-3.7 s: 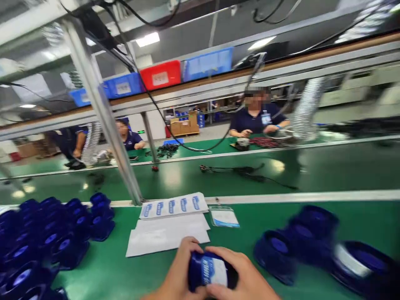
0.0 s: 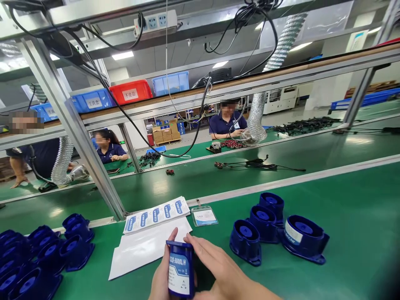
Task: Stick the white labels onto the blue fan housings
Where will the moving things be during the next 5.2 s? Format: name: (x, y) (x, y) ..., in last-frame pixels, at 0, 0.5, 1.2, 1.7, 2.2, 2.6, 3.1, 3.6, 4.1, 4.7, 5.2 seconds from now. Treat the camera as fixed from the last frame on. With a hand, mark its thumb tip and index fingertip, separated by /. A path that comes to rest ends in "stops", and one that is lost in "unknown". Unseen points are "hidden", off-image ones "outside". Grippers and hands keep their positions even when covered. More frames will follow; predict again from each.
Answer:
blue fan housing: (181, 268) (180, 243) (188, 282) (190, 287) (192, 278) (193, 278) (194, 283) (192, 287) (193, 287) (185, 267) (187, 269)
left hand: (168, 238)/(173, 232) (156, 230)/(167, 222) (176, 249)/(191, 249) (178, 260)/(180, 252) (182, 269)/(171, 241) (188, 279)/(171, 243) (175, 266)/(168, 237) (186, 277)/(172, 237) (196, 295)/(175, 238) (196, 286)/(179, 246) (197, 290)/(178, 248)

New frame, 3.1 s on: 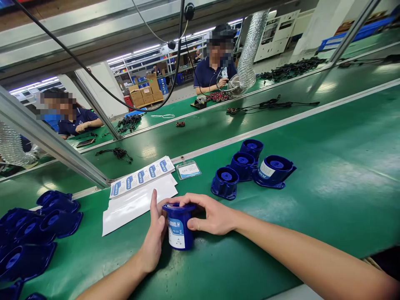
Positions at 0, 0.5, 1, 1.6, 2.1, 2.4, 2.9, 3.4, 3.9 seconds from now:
blue fan housing: (179, 225) (178, 228) (179, 228) (171, 215) (173, 215) (172, 214) (174, 214) (177, 210) (164, 210)
left hand: (161, 216)/(154, 194) (172, 222)/(157, 194) (182, 233)/(160, 194) (182, 226)/(164, 200) (183, 228)/(164, 201) (184, 228)/(164, 201) (182, 228)/(167, 199) (184, 223)/(175, 201) (170, 222)/(153, 197)
right hand: (187, 227)/(179, 211) (184, 232)/(173, 216) (184, 231)/(181, 218) (181, 231)/(173, 197) (175, 231)/(174, 207) (177, 229)/(176, 215) unknown

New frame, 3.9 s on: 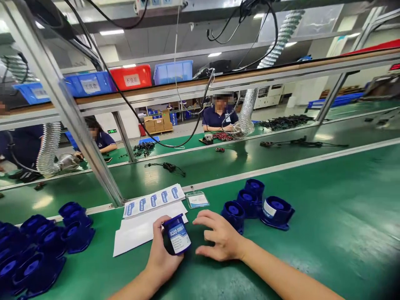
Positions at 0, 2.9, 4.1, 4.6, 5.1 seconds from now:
blue fan housing: (177, 235) outside outside outside hidden
right hand: (196, 257)/(207, 247) outside outside outside outside

